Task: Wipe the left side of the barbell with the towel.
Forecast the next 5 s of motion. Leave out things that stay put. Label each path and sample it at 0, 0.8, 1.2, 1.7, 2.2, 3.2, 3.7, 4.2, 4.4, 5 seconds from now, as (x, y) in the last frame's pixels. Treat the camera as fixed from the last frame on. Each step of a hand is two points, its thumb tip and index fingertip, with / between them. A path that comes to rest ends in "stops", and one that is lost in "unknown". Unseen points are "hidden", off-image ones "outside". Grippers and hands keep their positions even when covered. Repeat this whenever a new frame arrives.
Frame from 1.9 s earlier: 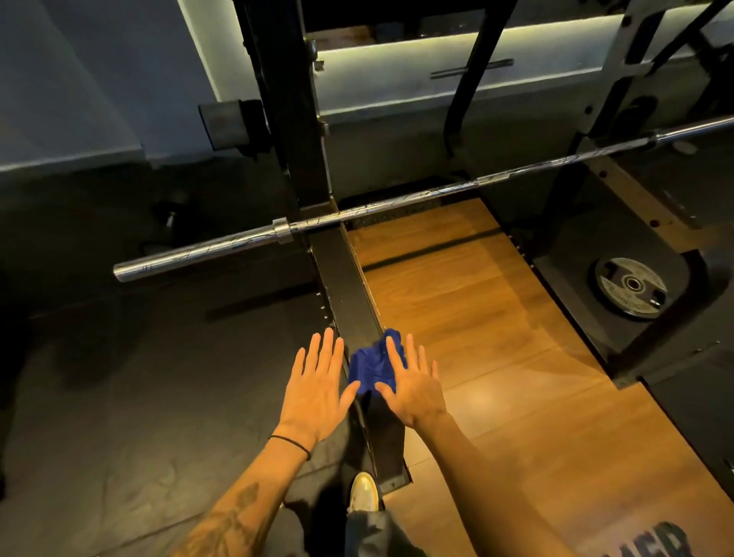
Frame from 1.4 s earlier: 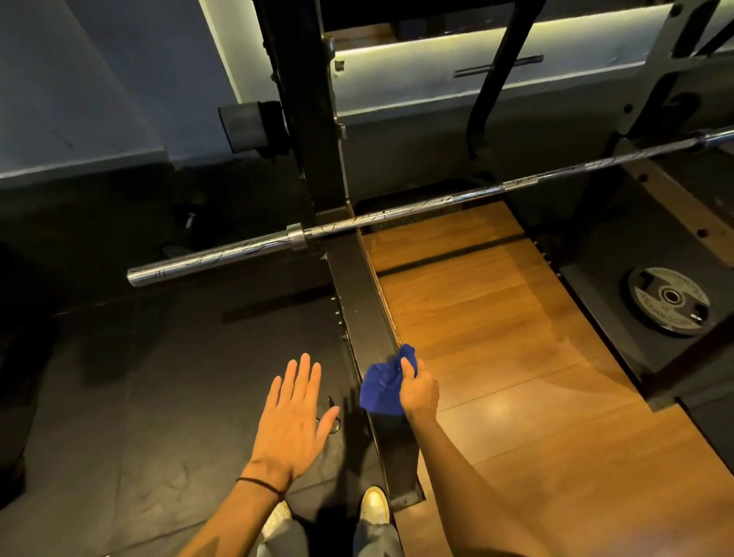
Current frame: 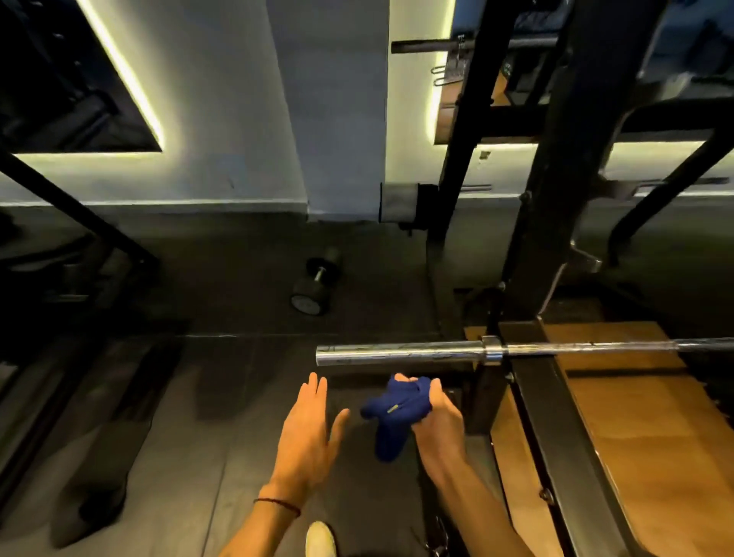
blue towel: (397, 413) (315, 354) (322, 346) (337, 356) (323, 354) (329, 357) (325, 357) (318, 361) (341, 356) (331, 358)
left hand: (347, 411)/(322, 377) (312, 363)/(307, 337) (310, 387)/(303, 355) (312, 370)/(302, 339) (304, 354)/(294, 337) (316, 350)/(318, 344) (319, 348)/(320, 345) (318, 346)/(320, 344) (317, 348)/(319, 344) (315, 352)/(319, 345)
right hand: (425, 378)/(409, 391) (322, 370)/(321, 341) (327, 385)/(314, 348) (344, 377)/(345, 345) (326, 385)/(319, 353) (337, 364)/(341, 340) (331, 366)/(335, 345) (321, 364)/(327, 345) (354, 353)/(362, 333) (337, 357)/(347, 339)

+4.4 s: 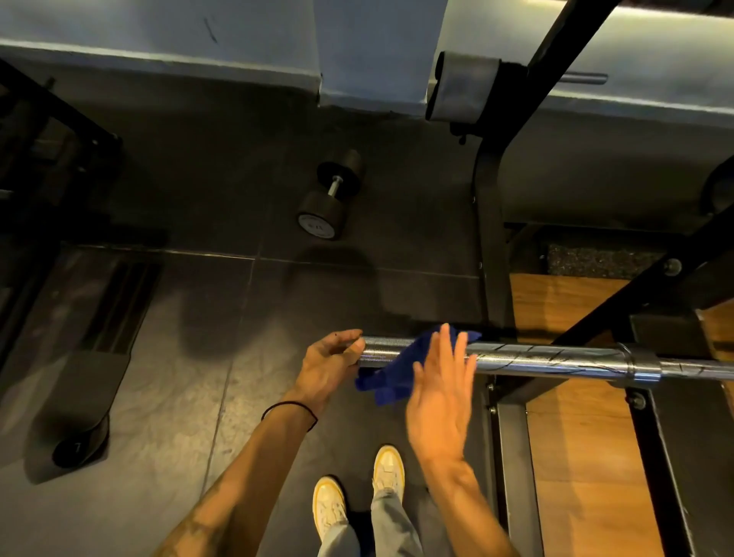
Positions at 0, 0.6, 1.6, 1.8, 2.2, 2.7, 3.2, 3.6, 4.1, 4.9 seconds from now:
blue towel: (404, 368) (384, 365) (371, 360) (366, 342) (385, 352) (398, 351) (365, 359) (386, 345) (419, 366) (414, 359)
left hand: (361, 345)/(363, 335) (358, 353)/(362, 338) (367, 416)/(378, 339) (362, 416)/(378, 340) (366, 360)/(368, 329) (366, 338)/(367, 331) (366, 331)/(368, 334) (367, 331)/(368, 335) (362, 374)/(371, 331) (348, 397)/(365, 339)
right hand: (424, 363)/(438, 329) (396, 366)/(408, 334) (393, 365)/(387, 329) (381, 388)/(361, 342) (396, 382)/(402, 341) (406, 354)/(419, 327) (371, 376)/(378, 335) (388, 376)/(397, 338) (424, 396)/(448, 343) (404, 393)/(437, 335)

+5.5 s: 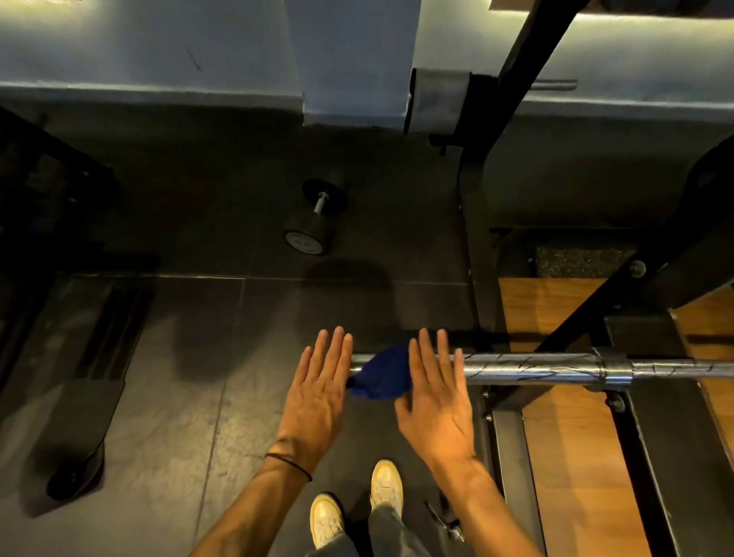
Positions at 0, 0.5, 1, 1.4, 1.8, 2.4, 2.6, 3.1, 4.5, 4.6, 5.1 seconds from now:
blue towel: (389, 372) (402, 379) (403, 377) (400, 372) (390, 375) (413, 380) (380, 360) (412, 377) (377, 368) (401, 373) (413, 360)
left hand: (327, 394)/(342, 342) (341, 393)/(353, 337) (369, 388)/(360, 332) (356, 387)/(352, 350) (351, 347)/(352, 349) (351, 367)/(352, 350) (352, 373)/(352, 351) (353, 370)/(351, 346) (346, 333)/(344, 354) (346, 342)/(340, 352) (338, 357)/(331, 348)
right hand: (404, 397)/(422, 342) (421, 391)/(443, 342) (400, 398)/(428, 343) (397, 403)/(416, 345) (396, 388)/(428, 335) (438, 372)/(457, 349) (367, 397)/(387, 354) (427, 379)/(454, 346) (361, 396)/(388, 348) (407, 384)/(432, 346) (378, 391)/(415, 348)

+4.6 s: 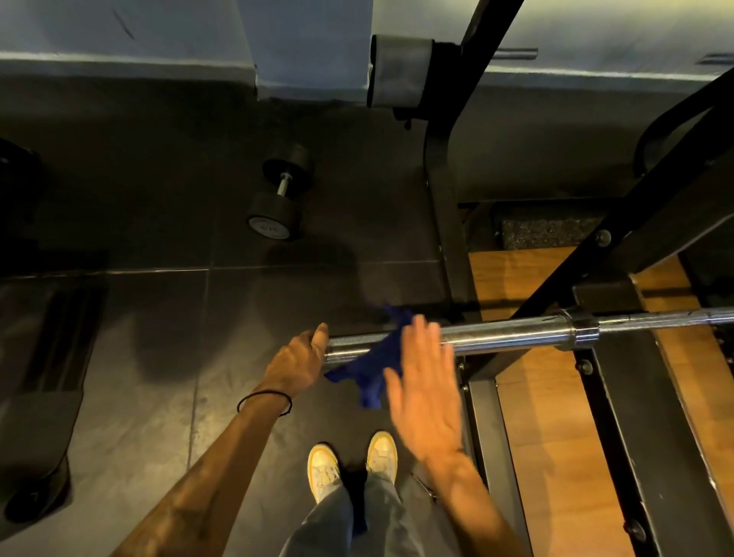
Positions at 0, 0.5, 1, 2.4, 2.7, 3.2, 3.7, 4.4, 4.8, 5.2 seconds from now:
blue towel: (382, 358) (393, 345) (386, 362) (422, 360) (397, 350) (445, 341) (441, 354) (459, 348) (470, 339) (483, 352)
left hand: (323, 331)/(317, 342) (316, 348)/(308, 339) (330, 337)/(324, 326) (332, 382)/(347, 325) (331, 361)/(347, 316) (324, 355)/(346, 313) (327, 368)/(338, 319) (342, 369)/(345, 338) (352, 374)/(341, 319) (377, 375)/(350, 323)
right hand: (389, 370)/(411, 328) (360, 379)/(395, 332) (386, 378)/(411, 334) (434, 370)/(463, 335) (384, 380)/(408, 337) (403, 362)/(443, 330) (370, 378)/(398, 332) (437, 347)/(467, 315) (436, 364)/(467, 325) (407, 362)/(438, 328)

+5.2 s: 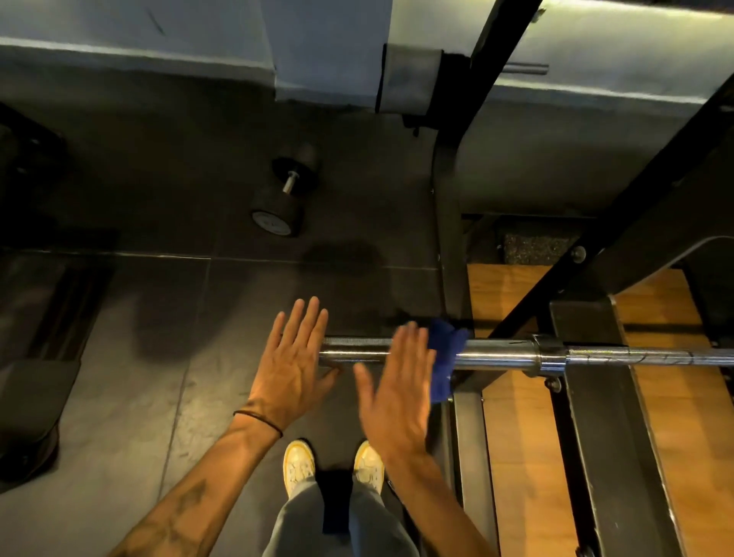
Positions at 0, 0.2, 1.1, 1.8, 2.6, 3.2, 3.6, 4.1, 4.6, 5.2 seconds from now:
blue towel: (442, 356) (426, 348) (432, 349) (430, 357) (408, 365) (472, 366) (445, 366) (462, 368) (460, 381) (471, 385)
left hand: (337, 370)/(318, 317) (338, 366)/(319, 318) (364, 341)/(345, 321) (357, 371)/(340, 342) (346, 376)/(341, 349) (332, 392)/(341, 348) (332, 389)/(341, 350) (363, 351)/(343, 349) (346, 409)/(339, 371) (338, 394)/(333, 366)
right hand: (363, 358)/(402, 329) (410, 353)/(442, 324) (369, 366)/(387, 332) (341, 374)/(366, 337) (427, 360)/(446, 345) (405, 354)/(420, 342) (370, 366)/(383, 351) (395, 367)/(404, 353) (384, 387)/(400, 365) (424, 369)/(437, 363)

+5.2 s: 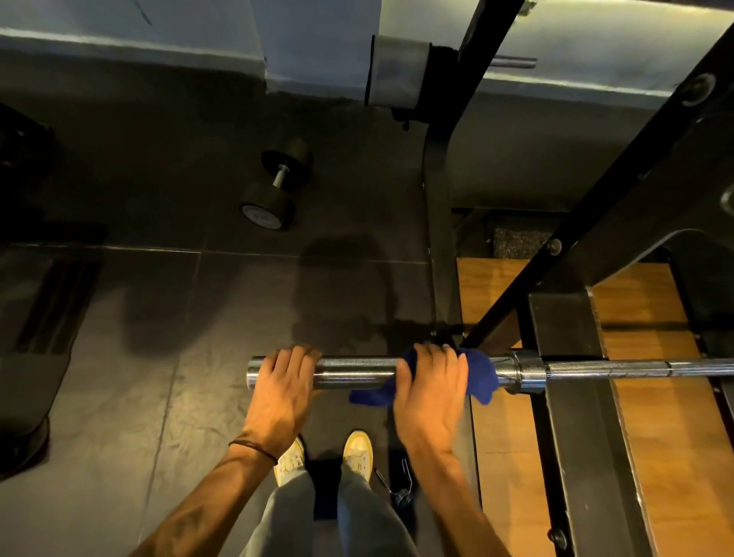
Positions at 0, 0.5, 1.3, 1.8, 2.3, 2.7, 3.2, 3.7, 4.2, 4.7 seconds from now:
blue towel: (447, 374) (438, 370) (464, 362) (440, 363) (459, 356) (464, 363) (453, 365) (450, 362) (473, 359) (458, 362)
left hand: (318, 384)/(313, 357) (330, 390)/(330, 351) (355, 387)/(346, 351) (363, 375)/(356, 345) (350, 385)/(351, 366) (350, 397)/(353, 349) (351, 386)/(356, 344) (359, 377)/(358, 346) (363, 371)/(365, 336) (362, 380)/(365, 353)
right hand: (401, 359)/(415, 353) (359, 384)/(376, 352) (418, 352)/(442, 334) (393, 367)/(408, 331) (383, 361)/(405, 333) (409, 348)/(429, 333) (371, 376)/(390, 340) (441, 354)/(465, 337) (410, 366)/(427, 335) (450, 348)/(464, 337)

